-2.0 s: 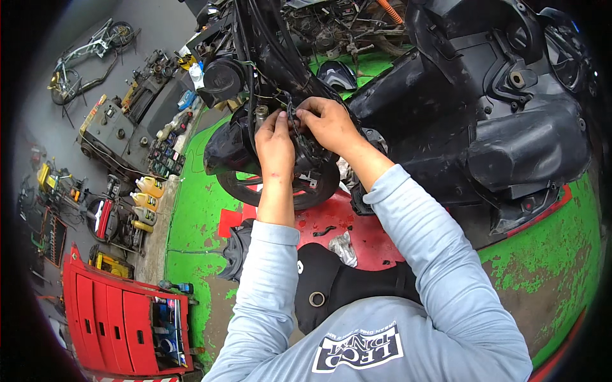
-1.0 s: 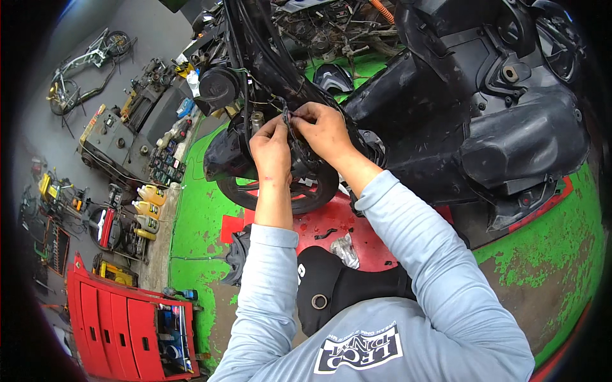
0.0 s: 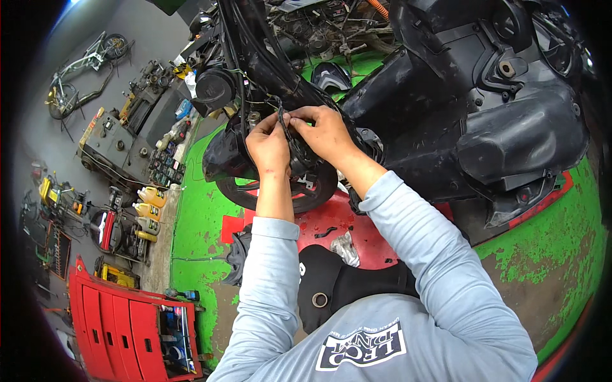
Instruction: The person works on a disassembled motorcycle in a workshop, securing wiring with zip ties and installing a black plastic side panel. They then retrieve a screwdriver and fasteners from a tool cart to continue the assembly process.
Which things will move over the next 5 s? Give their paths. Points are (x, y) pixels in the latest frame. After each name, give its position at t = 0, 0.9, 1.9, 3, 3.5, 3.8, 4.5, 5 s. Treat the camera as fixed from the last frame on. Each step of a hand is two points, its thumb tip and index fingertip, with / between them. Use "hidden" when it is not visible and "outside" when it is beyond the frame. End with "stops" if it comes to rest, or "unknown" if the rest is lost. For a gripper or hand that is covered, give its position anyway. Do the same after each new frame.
left hand: (283, 113)/(283, 111) (289, 116)/(293, 123) (290, 112)/(292, 114) (278, 110)/(289, 110) (277, 109)/(288, 109) (292, 110)/(294, 111) (290, 110)/(292, 110) (288, 121)/(291, 117)
right hand: (294, 120)/(294, 116) (298, 119)/(299, 112) (297, 113)/(296, 118) (295, 126)/(297, 118) (295, 108)/(294, 114) (298, 106)/(295, 114) (297, 113)/(299, 113) (295, 115)/(298, 116)

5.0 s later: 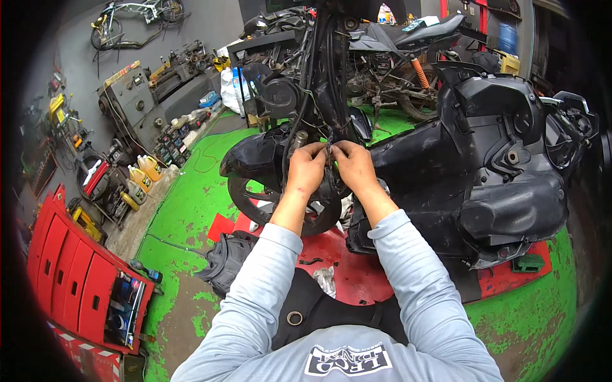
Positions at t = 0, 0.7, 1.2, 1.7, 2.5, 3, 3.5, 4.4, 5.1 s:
black plastic leg shield panel: (467, 172) (467, 172) (467, 172) (466, 179) (472, 184) (472, 197) (469, 207) (450, 215) (422, 185)
small roll of tape: (295, 318) (295, 318) (296, 316) (347, 287) (341, 296) (341, 296) hidden hidden hidden
left hand: (325, 149)/(327, 147) (292, 201)/(294, 191) (298, 326)/(299, 307) (344, 290)/(346, 279) (377, 305)/(368, 287) (388, 304)/(371, 291) (271, 319)/(262, 307) (466, 275)/(413, 277) (452, 203)/(379, 197)
right hand: (333, 147)/(334, 148) (370, 181)/(367, 171) (454, 283)/(441, 284) (501, 248)/(510, 226) (563, 223)/(549, 200) (548, 189)/(518, 201) (542, 225)/(514, 250) (532, 110)/(521, 122) (462, 65)/(456, 81)

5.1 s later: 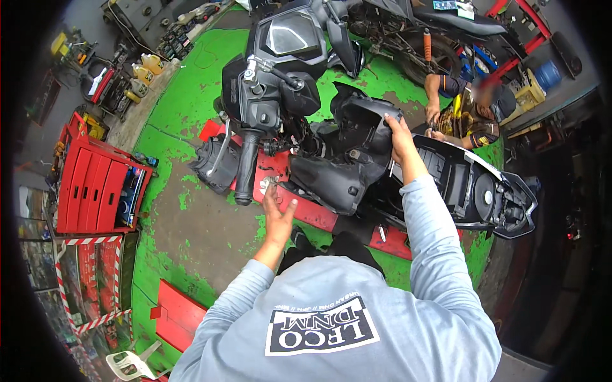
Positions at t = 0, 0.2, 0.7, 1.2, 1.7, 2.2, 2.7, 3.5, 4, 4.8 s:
black plastic leg shield panel: (346, 153) (342, 144) (327, 148) (325, 137) (327, 136) (316, 133) (310, 133) (312, 127) (313, 126) (304, 126)
left hand: (296, 201)/(271, 184) (336, 200)/(308, 166) (343, 181)/(310, 166) (346, 169)/(331, 149) (349, 169)/(333, 150) (341, 162)/(324, 145) (318, 114)/(306, 131) (321, 111)/(287, 114) (328, 111)/(305, 103) (302, 113)/(303, 114)
right hand: (387, 114)/(388, 113) (376, 100)/(373, 98) (358, 93)/(350, 97) (361, 83)/(355, 87) (361, 83)/(355, 88) (347, 76)/(337, 83) (344, 65)/(348, 70) (340, 84)/(339, 70) (336, 90)/(334, 70) (331, 87)/(328, 68)

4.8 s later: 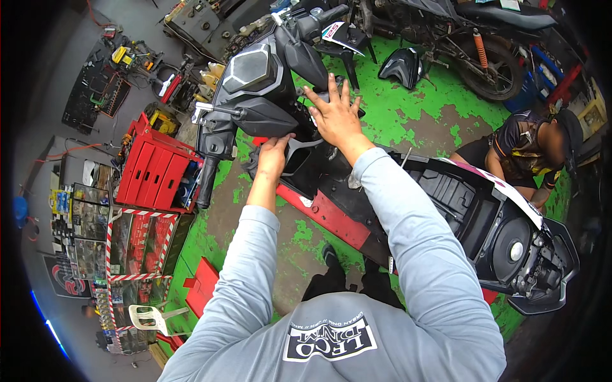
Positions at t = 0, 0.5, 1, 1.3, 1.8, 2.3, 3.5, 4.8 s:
black plastic leg shield panel: (308, 143) (306, 138) (302, 142) (298, 143) (295, 143) (287, 149) (303, 144) (315, 163)
left hand: (287, 134)/(293, 134) (280, 129)/(281, 125) (271, 128)/(270, 125) (270, 128)/(270, 126) (264, 129)/(262, 124) (251, 137)/(248, 130) (274, 191)/(260, 183) (320, 181)/(318, 180)
right hand: (312, 108)/(308, 88) (305, 103)/(310, 86) (302, 91)/(308, 87) (301, 88)/(311, 85) (294, 89)/(300, 82) (289, 89)/(294, 79) (337, 201)/(350, 193) (342, 143)/(336, 141)

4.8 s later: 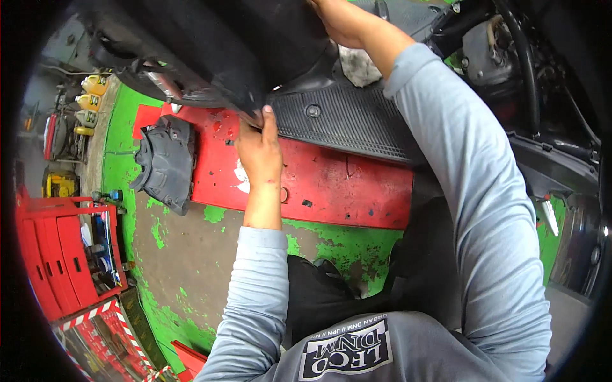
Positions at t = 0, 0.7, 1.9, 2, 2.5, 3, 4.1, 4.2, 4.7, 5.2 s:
black plastic leg shield panel: (234, 43) (227, 25) (189, 13) (182, 7) (187, 34) outside outside (320, 14) (384, 3) (384, 3)
left hand: (267, 108)/(261, 116) (277, 104)/(272, 113) (271, 122)/(265, 115) (269, 123)/(264, 115) (266, 130)/(262, 132) (303, 132)/(260, 118) outside outside outside outside
right hand: outside/(274, 2) outside outside/(297, 6) outside outside/(270, 4) (328, 2)/(318, 9) (306, 110)/(320, 103) (310, 116)/(325, 109) (310, 132)/(335, 137) (296, 322)/(333, 300)

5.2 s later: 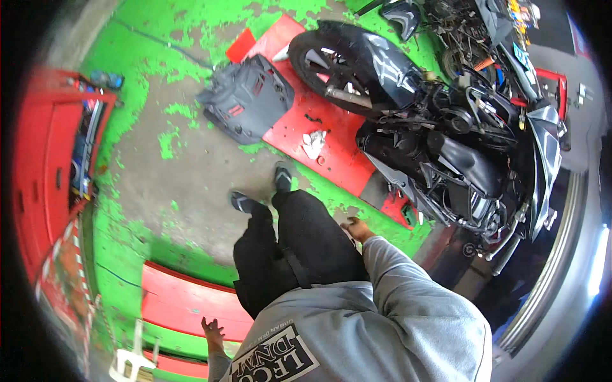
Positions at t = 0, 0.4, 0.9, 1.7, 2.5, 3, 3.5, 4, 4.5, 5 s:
black plastic leg shield panel: (430, 167) (430, 167) (430, 167) (443, 188) (446, 175) (448, 173) (446, 170) (452, 179) stops
round black horn: (407, 141) (407, 141) (407, 141) (407, 141) (413, 148) (413, 151) (412, 149) (415, 151) stops
left hand: (213, 317)/(202, 313) (164, 288)/(149, 279) (108, 203)/(100, 185) (374, 149)/(384, 138) (399, 137)/(406, 127) (405, 141)/(410, 132) (409, 135)/(411, 126) (409, 134)/(414, 129) (413, 138)/(419, 134) (411, 140)/(417, 132)
right hand: (341, 224)/(349, 217) (318, 212)/(324, 204) (337, 191)/(344, 195) (418, 185)/(428, 181) (434, 179)/(442, 180) (433, 181)/(438, 182) (432, 177)/(435, 178) (437, 183)/(446, 183) stops

